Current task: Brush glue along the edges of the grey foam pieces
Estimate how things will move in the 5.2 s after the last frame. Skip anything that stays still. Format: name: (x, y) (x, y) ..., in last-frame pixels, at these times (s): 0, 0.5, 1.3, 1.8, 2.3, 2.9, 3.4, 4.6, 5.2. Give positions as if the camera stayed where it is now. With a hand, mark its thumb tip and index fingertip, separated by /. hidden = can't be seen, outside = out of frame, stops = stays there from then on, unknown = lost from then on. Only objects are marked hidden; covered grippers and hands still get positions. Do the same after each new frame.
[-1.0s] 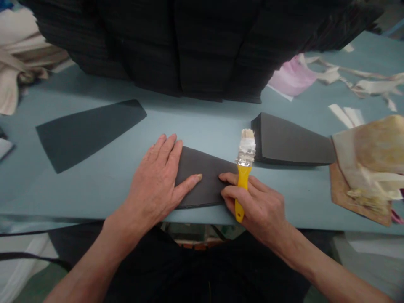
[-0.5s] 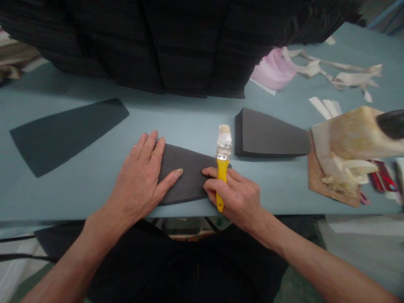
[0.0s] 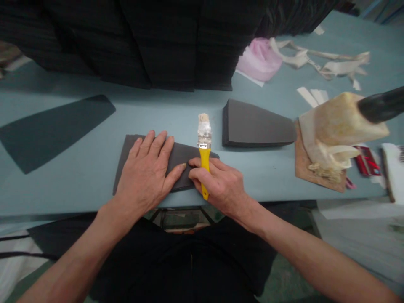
yellow-handled glue brush: (205, 156) (190, 151) (189, 146) (195, 151) (213, 157) (213, 159) (214, 159) (239, 179) (234, 180)
left hand: (181, 163)/(171, 139) (169, 164)/(170, 141) (175, 160)/(170, 138) (178, 160)/(173, 138) (176, 161)/(171, 138) (194, 161)/(189, 140) (167, 157)/(156, 136) (131, 169)/(122, 149) (119, 169)/(116, 149)
right hand: (193, 172)/(190, 177) (167, 171)/(165, 165) (160, 167)/(169, 147) (172, 174)/(177, 159) (202, 172)/(193, 166) (202, 172)/(194, 168) (202, 174)/(196, 171) (219, 189)/(218, 184) (215, 189)/(214, 185)

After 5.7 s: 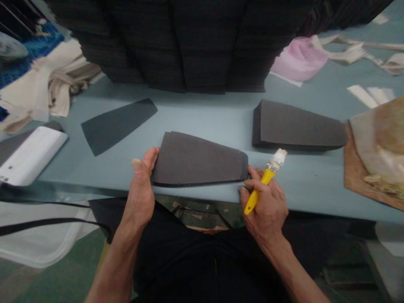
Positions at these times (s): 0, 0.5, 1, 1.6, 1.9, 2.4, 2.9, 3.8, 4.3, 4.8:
yellow-handled glue brush: (266, 179) (260, 179) (261, 179) (251, 153) (243, 147) (243, 148) (271, 172) (290, 179) (286, 177) (285, 178)
dark tapered fabric piece: (117, 125) (117, 125) (117, 125) (117, 125) (117, 125) (117, 125) (117, 125) (117, 125) (120, 129) (117, 137)
left hand: (128, 162)/(155, 149) (147, 170)/(157, 149) (163, 164)/(159, 149) (169, 191)/(156, 156) (164, 189)/(159, 160) (162, 189)/(156, 162) (105, 144)/(125, 158) (137, 117)/(134, 118) (139, 118)/(138, 121) (133, 125)/(133, 129)
right hand: (241, 186)/(243, 185) (238, 187)/(239, 185) (237, 187)/(238, 181) (216, 187)/(228, 167) (221, 185)/(224, 160) (222, 179)/(225, 160) (235, 193)/(244, 189) (256, 189)/(265, 187) (255, 182)/(262, 182) (255, 182)/(262, 183)

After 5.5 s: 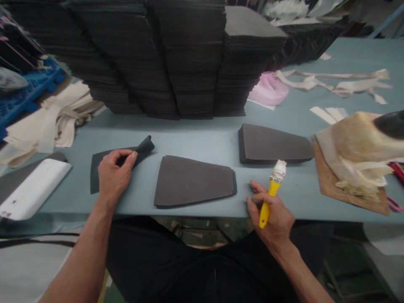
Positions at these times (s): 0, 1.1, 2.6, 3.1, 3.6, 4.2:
yellow-handled glue brush: (273, 192) (154, 161) (205, 161) (221, 162) (245, 166) (252, 168)
dark tapered fabric piece: (121, 162) (140, 191) (176, 181) (180, 181) (194, 182) (198, 181)
left hand: (135, 154)/(133, 155) (132, 188)/(136, 185) (146, 176)/(145, 175) (152, 176)/(147, 182) (167, 181)/(157, 191) (170, 181)/(158, 190)
right hand: (248, 196)/(253, 198) (140, 174)/(140, 176) (195, 174)/(195, 176) (209, 175)/(211, 177) (230, 178)/(233, 181) (231, 181)/(238, 183)

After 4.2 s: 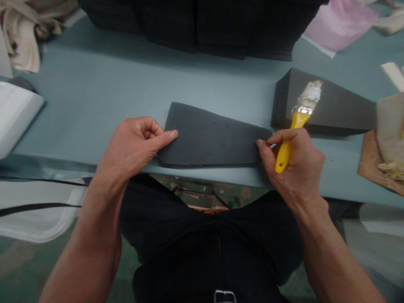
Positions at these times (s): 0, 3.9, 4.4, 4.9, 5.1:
yellow-handled glue brush: (297, 126) (302, 128) (351, 139) outside outside
dark tapered fabric piece: (213, 138) (210, 138) (258, 138) stops
right hand: (258, 143)/(266, 147) (270, 134)/(272, 144) (313, 147)/(311, 149) outside outside

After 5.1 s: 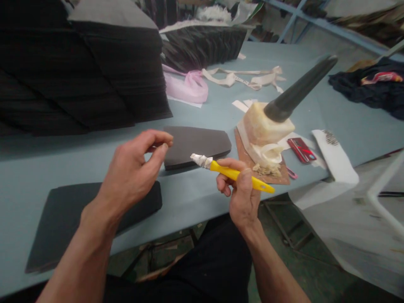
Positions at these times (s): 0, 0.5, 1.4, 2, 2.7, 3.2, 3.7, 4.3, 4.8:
yellow-handled glue brush: (231, 173) (235, 162) (311, 172) (307, 145) (315, 149) (320, 147) (326, 147) (339, 146) (232, 157)
left hand: (169, 147)/(174, 145) (187, 141)/(195, 142) (192, 138)/(193, 139) (196, 138)/(193, 139) (196, 141)/(193, 139) (195, 142)/(193, 139) (195, 141)/(193, 139) (191, 137)/(194, 139) (186, 134)/(194, 135)
right hand: (243, 168)/(216, 165) (258, 150)/(236, 161) (332, 165)/(307, 173) (300, 137)/(292, 148) (312, 137)/(301, 153) (326, 132)/(311, 151) (332, 131)/(317, 149) (346, 124)/(327, 145) (232, 141)/(227, 156)

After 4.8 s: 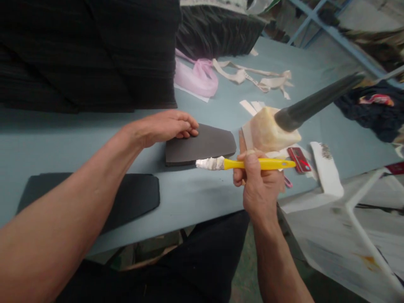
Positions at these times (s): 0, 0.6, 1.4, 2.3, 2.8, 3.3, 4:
yellow-handled glue brush: (244, 164) (204, 157) (233, 153) (278, 149) (269, 169) (256, 172) (258, 170)
left hand: (193, 130)/(200, 132) (192, 133)/(201, 133) (193, 131)/(200, 132) (196, 126)/(197, 130) (205, 127)/(198, 132) (204, 128)/(197, 132) (200, 128)/(197, 132)
right hand: (249, 147)/(237, 161) (199, 139)/(199, 155) (229, 137)/(226, 152) (276, 139)/(267, 151) (263, 167)/(259, 166) (252, 171)/(249, 171) (253, 167)/(247, 167)

